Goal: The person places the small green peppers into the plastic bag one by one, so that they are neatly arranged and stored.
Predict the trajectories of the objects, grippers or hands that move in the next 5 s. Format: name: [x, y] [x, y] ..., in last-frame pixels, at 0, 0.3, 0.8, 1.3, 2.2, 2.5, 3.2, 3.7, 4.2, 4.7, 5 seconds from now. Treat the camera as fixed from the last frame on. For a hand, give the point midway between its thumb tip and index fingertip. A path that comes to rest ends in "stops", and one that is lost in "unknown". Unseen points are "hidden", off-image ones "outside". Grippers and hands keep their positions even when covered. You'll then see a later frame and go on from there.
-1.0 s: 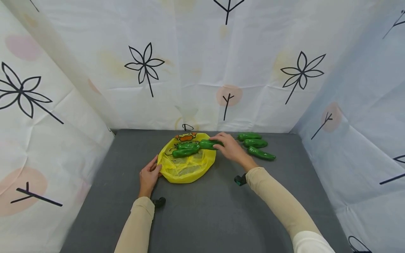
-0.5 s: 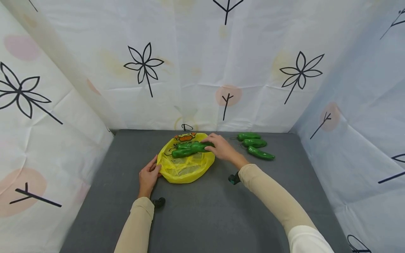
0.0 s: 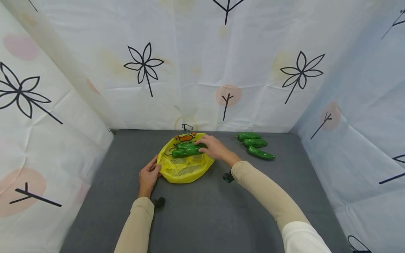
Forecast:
small green pepper: [197, 150] [191, 152] [187, 154] [186, 156] [185, 158] stops
right hand: [195, 149] [191, 150] [185, 152] [184, 154] [183, 155] [183, 154] [185, 148] [190, 144] [196, 143] [202, 144] [205, 145]

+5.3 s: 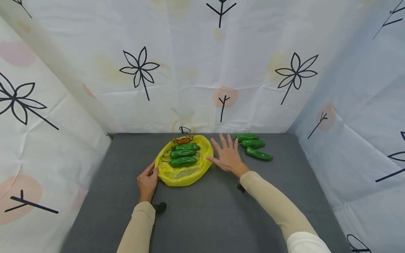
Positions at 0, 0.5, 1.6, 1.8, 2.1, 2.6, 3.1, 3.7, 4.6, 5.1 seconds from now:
long curved green pepper: [259, 155] [259, 155] [259, 155] [259, 155] [259, 155] [259, 155] [259, 155] [256, 155] [243, 146] [237, 146]
right hand: [208, 148] [217, 149] [234, 149] [237, 149] [244, 150] [251, 151] [256, 153] [254, 155] [242, 145] [238, 145]

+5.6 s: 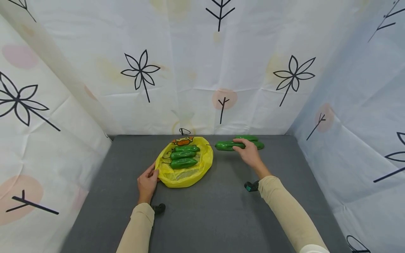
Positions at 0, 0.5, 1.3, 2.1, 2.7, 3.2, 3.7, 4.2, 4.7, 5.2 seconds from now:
long curved green pepper: [230, 146] [225, 147] [213, 148] [198, 155] [191, 161] [186, 162] [184, 165] [184, 167] [183, 169] [184, 171]
right hand: [233, 144] [228, 144] [216, 145] [202, 151] [196, 157] [191, 158] [188, 162] [187, 165] [186, 165] [185, 162]

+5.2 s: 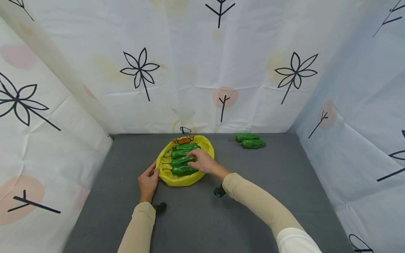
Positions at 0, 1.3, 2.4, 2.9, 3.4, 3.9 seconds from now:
right hand: [186, 161] [198, 150] [218, 145] [228, 145] [235, 144] [243, 143]

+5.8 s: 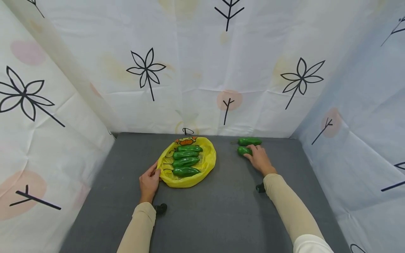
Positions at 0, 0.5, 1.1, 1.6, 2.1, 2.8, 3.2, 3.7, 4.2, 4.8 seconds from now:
plump green pepper: [249, 152] [243, 148] [233, 146] [227, 143] [220, 141] [206, 144] [201, 145] [194, 148] [190, 149] [186, 152]
right hand: [246, 152] [240, 148] [229, 146] [223, 142] [217, 139] [204, 143] [198, 143] [192, 146] [188, 147] [183, 149]

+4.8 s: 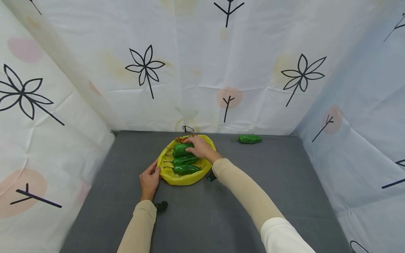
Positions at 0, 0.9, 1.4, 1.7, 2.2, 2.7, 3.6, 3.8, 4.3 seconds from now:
right hand: [183, 147] [181, 147] [183, 144] [186, 141] [191, 137] unknown

